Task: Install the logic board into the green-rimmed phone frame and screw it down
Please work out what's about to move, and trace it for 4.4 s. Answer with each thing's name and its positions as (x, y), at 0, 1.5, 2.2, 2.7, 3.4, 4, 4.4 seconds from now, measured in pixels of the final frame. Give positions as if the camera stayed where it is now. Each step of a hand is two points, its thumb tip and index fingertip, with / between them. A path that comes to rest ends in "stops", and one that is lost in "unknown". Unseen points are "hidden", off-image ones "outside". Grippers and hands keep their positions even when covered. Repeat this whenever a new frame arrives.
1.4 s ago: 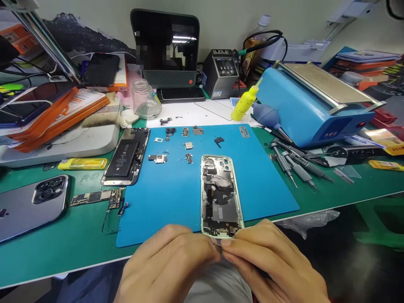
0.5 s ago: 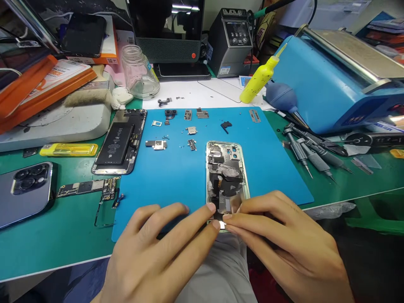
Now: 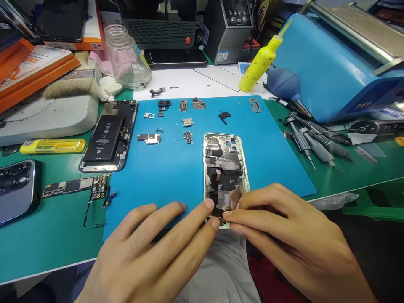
green-rimmed phone frame: (225, 178) (227, 176) (228, 181) (225, 181) (231, 191) (212, 188) (214, 193)
grey precision screwdriver: (321, 151) (321, 151) (321, 151) (321, 151) (321, 151) (342, 133) (343, 150)
left hand: (195, 264)/(213, 224) (191, 244)/(214, 222) (204, 245)/(217, 226) (187, 229)/(190, 204) (221, 209)/(244, 171) (194, 217)/(194, 180) (191, 228)/(188, 183)
right hand: (239, 215)/(225, 215) (241, 220)/(227, 223) (257, 221)/(245, 216) (254, 222)/(243, 222) (317, 136)/(330, 129) (316, 142)/(329, 130) (311, 145)/(326, 135)

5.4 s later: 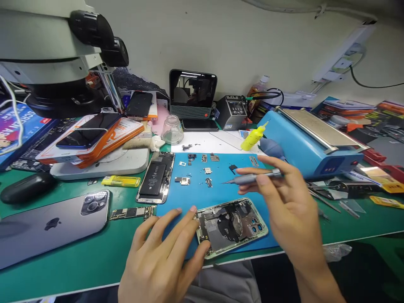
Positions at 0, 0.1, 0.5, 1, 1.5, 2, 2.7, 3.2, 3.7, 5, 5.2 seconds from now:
green-rimmed phone frame: (231, 227) (230, 226) (226, 228) (222, 227) (219, 228) (213, 227) stops
grey precision screwdriver: (251, 178) (236, 178) (222, 176) (220, 176) (228, 196) (217, 200) (216, 200) (221, 203) (218, 203) (215, 205) (216, 206)
left hand: (198, 232)/(200, 220) (196, 231)/(200, 219) (193, 231)/(198, 219) (191, 229)/(197, 220) (185, 230)/(194, 219) (183, 234)/(192, 235) (182, 232)/(194, 231) (181, 235)/(192, 235) (184, 231)/(192, 234) (183, 240)/(192, 241) (184, 246)/(195, 244)
right hand: (255, 171)/(253, 158) (239, 172)/(235, 159) (225, 171)/(220, 158) (222, 173)/(218, 158) (227, 182)/(233, 160) (218, 188)/(221, 164) (217, 190)/(222, 164) (219, 194)/(229, 163) (219, 195)/(228, 164) (212, 197)/(221, 167) (212, 197)/(220, 168)

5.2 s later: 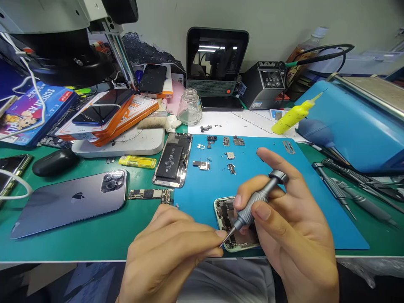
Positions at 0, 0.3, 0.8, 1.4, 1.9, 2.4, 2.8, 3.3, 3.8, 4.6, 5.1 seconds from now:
grey precision screwdriver: (256, 203) (287, 189) (259, 180) (243, 184) (236, 187) (229, 190) (231, 190) (228, 187) (258, 162) (262, 193) (255, 196)
left hand: (209, 241)/(223, 242) (211, 220)/(220, 216) (204, 220)/(218, 212) (202, 216)/(215, 213) (204, 215)/(218, 212) (209, 221)/(219, 214) (206, 221)/(219, 215) (219, 223)/(220, 218) (222, 221)/(222, 216) (227, 223)/(223, 215) (217, 218)/(223, 216)
right hand: (250, 190)/(256, 153) (295, 170)/(300, 142) (236, 183)/(258, 143) (224, 185)/(228, 156) unknown

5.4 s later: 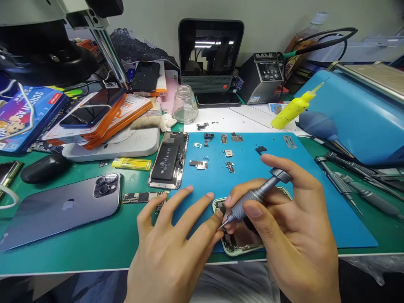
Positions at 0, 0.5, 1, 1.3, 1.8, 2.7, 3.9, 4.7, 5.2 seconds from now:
green-rimmed phone frame: (245, 229) (244, 228) (244, 229) (245, 230) (245, 230) (231, 227) (239, 229) (243, 226) (241, 227)
grey precision screwdriver: (254, 198) (253, 198) (254, 199) (255, 199) (254, 199) (248, 193) (226, 197) (240, 195) (266, 207)
right hand: (244, 195)/(265, 158) (244, 196)/(263, 157) (245, 200)/(264, 159) (245, 200)/(265, 157) (246, 197)/(265, 158) (225, 199)/(240, 158) (225, 189)/(206, 172) (222, 199)/(230, 166) (250, 209)/(288, 164)

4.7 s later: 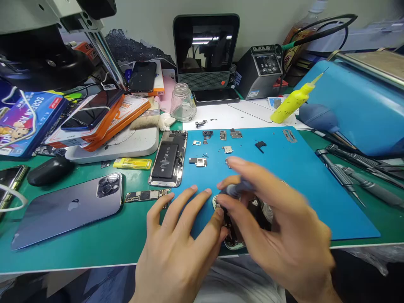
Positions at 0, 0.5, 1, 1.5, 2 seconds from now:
grey precision screwdriver: (237, 189) (263, 200) stops
right hand: (221, 194)/(225, 161) (248, 203)/(283, 157) (256, 203)/(283, 165) (253, 201)/(282, 161) (252, 198)/(279, 162)

